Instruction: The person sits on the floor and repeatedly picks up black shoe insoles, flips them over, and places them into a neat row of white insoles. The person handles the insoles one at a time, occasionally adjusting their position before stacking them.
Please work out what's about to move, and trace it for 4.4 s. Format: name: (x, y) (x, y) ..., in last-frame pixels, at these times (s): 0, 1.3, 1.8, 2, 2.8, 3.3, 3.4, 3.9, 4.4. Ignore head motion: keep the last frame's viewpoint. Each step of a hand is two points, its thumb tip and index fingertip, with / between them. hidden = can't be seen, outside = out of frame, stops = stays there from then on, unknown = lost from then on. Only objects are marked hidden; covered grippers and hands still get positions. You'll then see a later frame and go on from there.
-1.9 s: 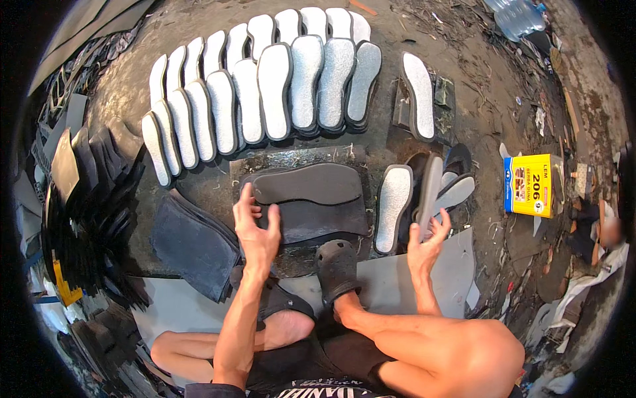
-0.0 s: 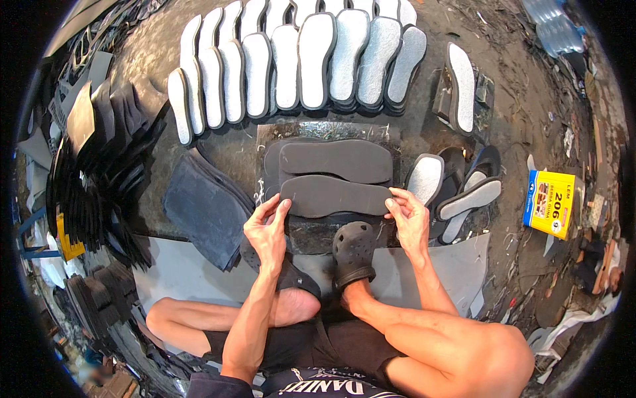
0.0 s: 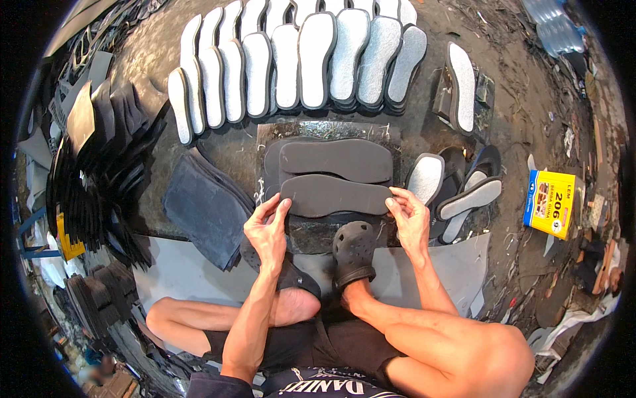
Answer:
black and white insole: (336, 160) (252, 151) hidden hidden hidden hidden hidden hidden hidden
black and white insole: (336, 197) (254, 199) hidden hidden hidden hidden hidden hidden hidden
dark rubber sheet: (333, 180) (240, 180) (33, 197) (39, 200) (39, 200) (39, 200) (39, 200) hidden hidden
dark rubber sheet: (206, 209) (206, 209) (206, 209) (206, 209) (206, 209) (192, 201) (187, 205) (361, 272) (333, 164)
left hand: (287, 201)/(278, 194) (217, 229)/(205, 215) (44, 225)/(37, 216) (71, 222)/(58, 211) (183, 198)/(172, 195) (196, 208)/(192, 207) (197, 216)/(195, 215) (363, 340)/(363, 338) (282, 203)/(286, 192)
right hand: (387, 200)/(391, 188) (382, 182)/(381, 176) (373, 195)/(366, 196) (385, 192)/(378, 193) (371, 199)/(365, 200) (367, 199)/(362, 199) (364, 201)/(359, 201) (360, 212)/(344, 213) (384, 180)/(394, 162)

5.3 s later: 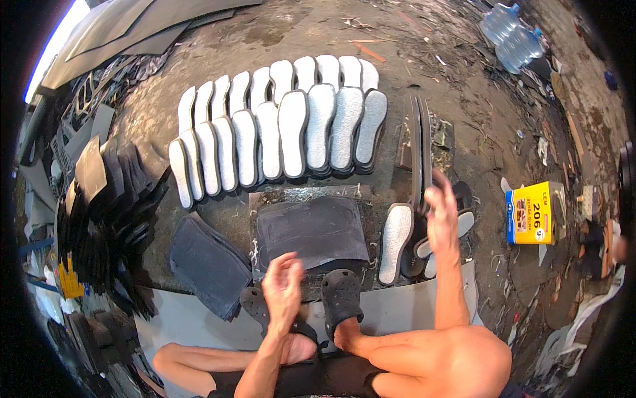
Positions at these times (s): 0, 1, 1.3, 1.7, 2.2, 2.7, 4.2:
black and white insole: (425, 154) (231, 272) (164, 300) (184, 308) stops
black and white insole: (415, 154) (347, 234) (450, 196) (349, 270) (362, 234) (381, 257) (313, 222)
left hand: (300, 266)/(293, 253) (201, 300)/(203, 282) (171, 318)/(172, 314) (256, 294)/(245, 277) (270, 230)/(264, 207) (281, 263)/(287, 257) (269, 237)/(262, 233)
right hand: (427, 192)/(432, 172) (419, 236)/(383, 212) (430, 225)/(434, 173) (314, 289)/(317, 255) (412, 228)/(408, 214) (423, 235)/(420, 220) (358, 215)/(360, 203)

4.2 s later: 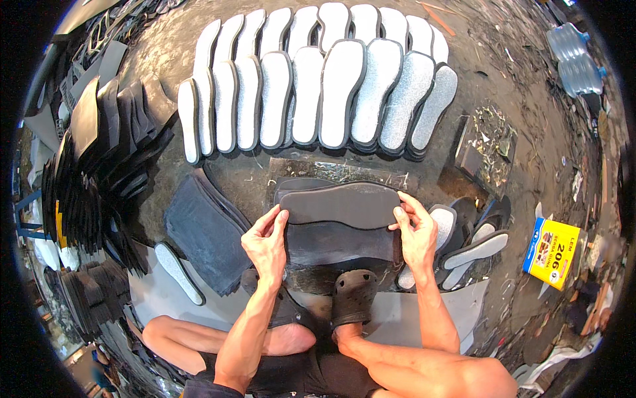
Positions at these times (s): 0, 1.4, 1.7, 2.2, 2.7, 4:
black and white insole: (341, 205) (353, 214) (353, 214) (353, 214) (353, 214) (345, 217)
black and white insole: (433, 235) (408, 256) (344, 247) (349, 247) (348, 245) (335, 267)
left hand: (285, 213)/(277, 205) (343, 290)/(326, 230) (300, 240)/(279, 206) (297, 238)/(288, 225) (297, 236)/(288, 224) (286, 258)/(281, 242)
right hand: (395, 208)/(398, 193) (417, 281)/(431, 266) (406, 249)/(412, 234) (399, 252)/(405, 240) (397, 249)/(402, 239) (417, 248)/(416, 228)

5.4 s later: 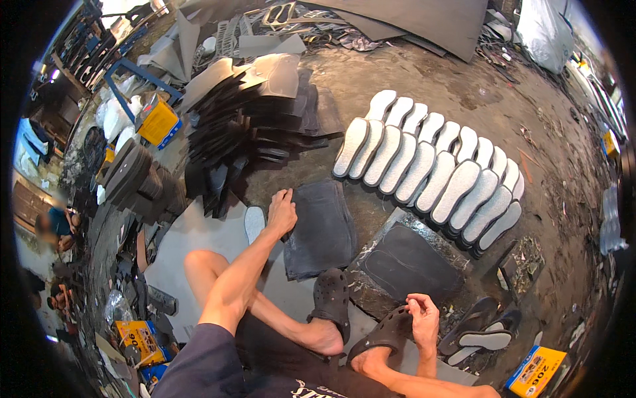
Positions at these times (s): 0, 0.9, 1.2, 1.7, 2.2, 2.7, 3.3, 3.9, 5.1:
black and white insole: (254, 223) (254, 223) (254, 223) (254, 223) (258, 215) (433, 306) (421, 325) (422, 271) (420, 260)
dark rubber sheet: (318, 229) (369, 292) (411, 244) (415, 271) (415, 267) (415, 267) (416, 272) (425, 272) (425, 272)
left hand: (293, 204)/(292, 188) (353, 318)/(353, 318) (362, 256)/(364, 244) (343, 247)/(341, 237) (270, 231)/(252, 223) (384, 238)/(401, 218) (369, 275)/(387, 269) (387, 252)/(383, 242) (383, 240)/(378, 238)
right hand: (411, 300)/(409, 298) (409, 303)/(407, 300) (446, 293)/(431, 285) (437, 305)/(444, 300) (454, 299)/(459, 294) (468, 315)/(472, 300) (463, 323)/(466, 311) (449, 291)/(460, 284) (448, 280)/(462, 270)

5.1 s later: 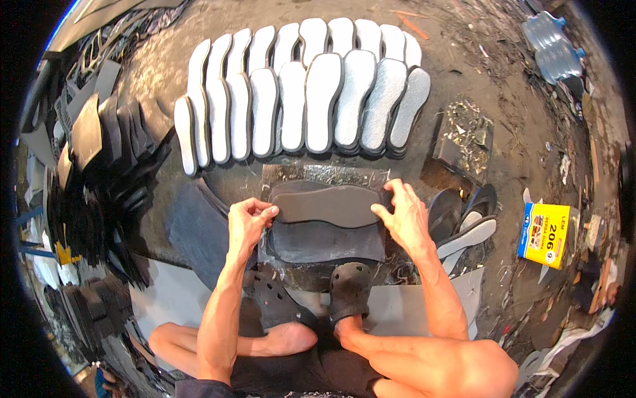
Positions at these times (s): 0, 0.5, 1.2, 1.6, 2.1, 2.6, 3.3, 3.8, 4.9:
black and white insole: (328, 206) (335, 207) (329, 193) stops
dark rubber sheet: (326, 232) (326, 232) (326, 232) (326, 232) (326, 232) (334, 220) stops
black and white insole: (465, 239) (465, 239) (485, 239) (456, 202) (328, 229) (386, 181) (370, 191) (332, 229) (335, 230)
left hand: (275, 208)/(271, 208) (269, 211)/(278, 197) (257, 205)/(244, 183) (257, 228)/(251, 210) (281, 233)/(269, 212) (334, 245)/(333, 234) (321, 234)/(321, 215) (284, 236)/(273, 225) (293, 232)/(281, 235)
right hand: (376, 207)/(388, 185) (362, 216)/(368, 183) (465, 250)/(484, 250) (460, 244)/(462, 231) (385, 229)/(388, 218) (441, 220)/(439, 205) (434, 215)/(431, 200) (381, 228)/(386, 213) (384, 226)/(403, 211)

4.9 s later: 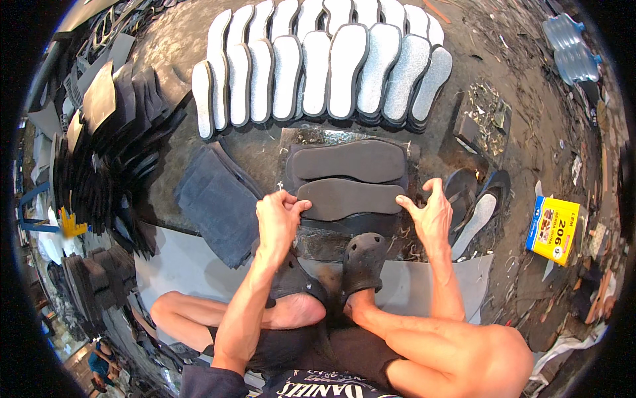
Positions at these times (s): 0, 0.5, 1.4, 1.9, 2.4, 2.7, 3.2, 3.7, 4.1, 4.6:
dark rubber sheet: (350, 183) (340, 184) (209, 233) (143, 262) (151, 264) stops
dark rubber sheet: (218, 203) (218, 203) (218, 203) (218, 203) (218, 203) (220, 207) (246, 300) (346, 184) stops
left hand: (307, 200)/(295, 202) (311, 206)/(296, 208) (191, 293)/(181, 285) (179, 258)/(165, 252) (200, 192)/(189, 186) (193, 199)/(187, 195) (237, 331)/(245, 309) (298, 209)/(293, 189) (292, 210)/(289, 190) (287, 201)/(274, 184)
right hand: (400, 200)/(420, 185) (386, 202)/(395, 171) (368, 208)/(367, 197) (364, 207)/(358, 205) (365, 215)/(360, 212) (357, 218)/(353, 215) (361, 231)/(352, 216) (402, 203)/(405, 187) (463, 218)/(496, 207) (477, 230)/(490, 230)

